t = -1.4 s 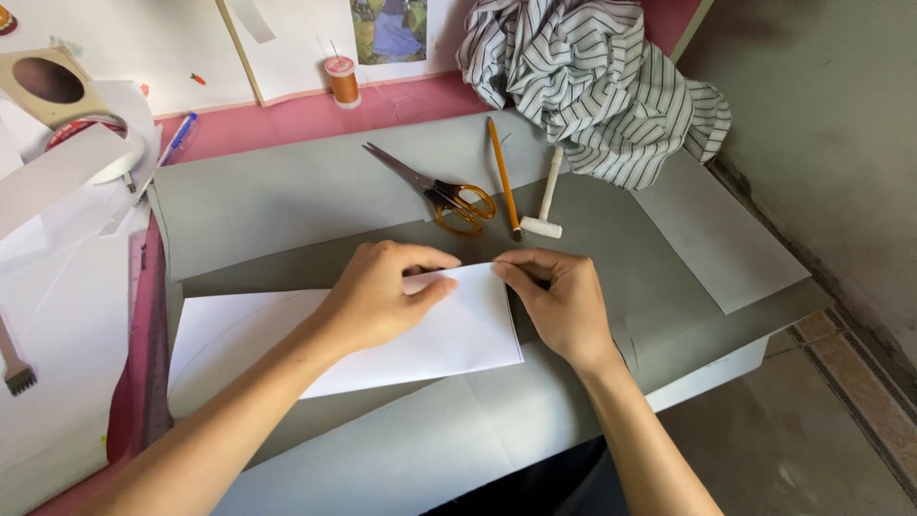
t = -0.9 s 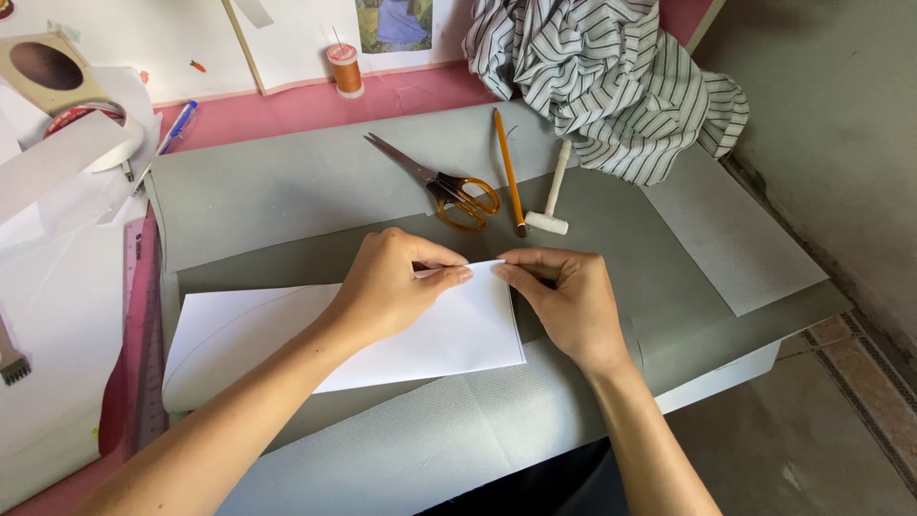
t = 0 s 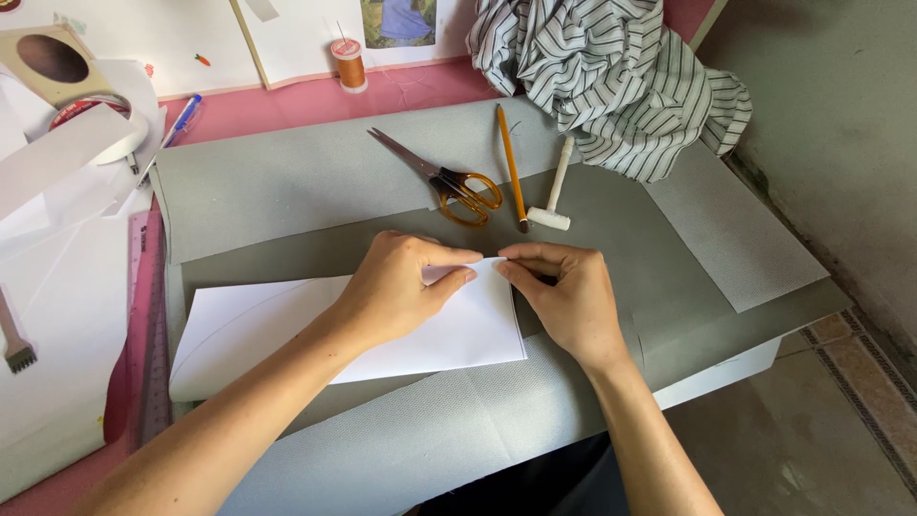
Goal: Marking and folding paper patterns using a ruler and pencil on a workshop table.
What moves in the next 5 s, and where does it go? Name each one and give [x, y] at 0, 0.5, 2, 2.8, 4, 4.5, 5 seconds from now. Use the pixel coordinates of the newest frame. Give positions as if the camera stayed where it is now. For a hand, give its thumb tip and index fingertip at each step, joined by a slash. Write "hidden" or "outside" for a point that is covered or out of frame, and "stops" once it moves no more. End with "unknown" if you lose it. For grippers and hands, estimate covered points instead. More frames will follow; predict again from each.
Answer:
folded white paper pattern: [354, 330] [347, 327] [349, 327] [350, 331] [349, 335] [346, 335] [333, 340]
left hand: [464, 272]/[483, 255] [445, 276]/[460, 265] [423, 295]/[428, 273] [413, 345]/[418, 279] [95, 318]/[100, 242] [468, 425]/[455, 309] [308, 473]/[305, 357]
right hand: [508, 264]/[501, 251] [507, 266]/[501, 256] [448, 352]/[448, 283] [451, 358]/[448, 285] [444, 358]/[436, 285] [449, 358]/[442, 289] [442, 358]/[432, 293]

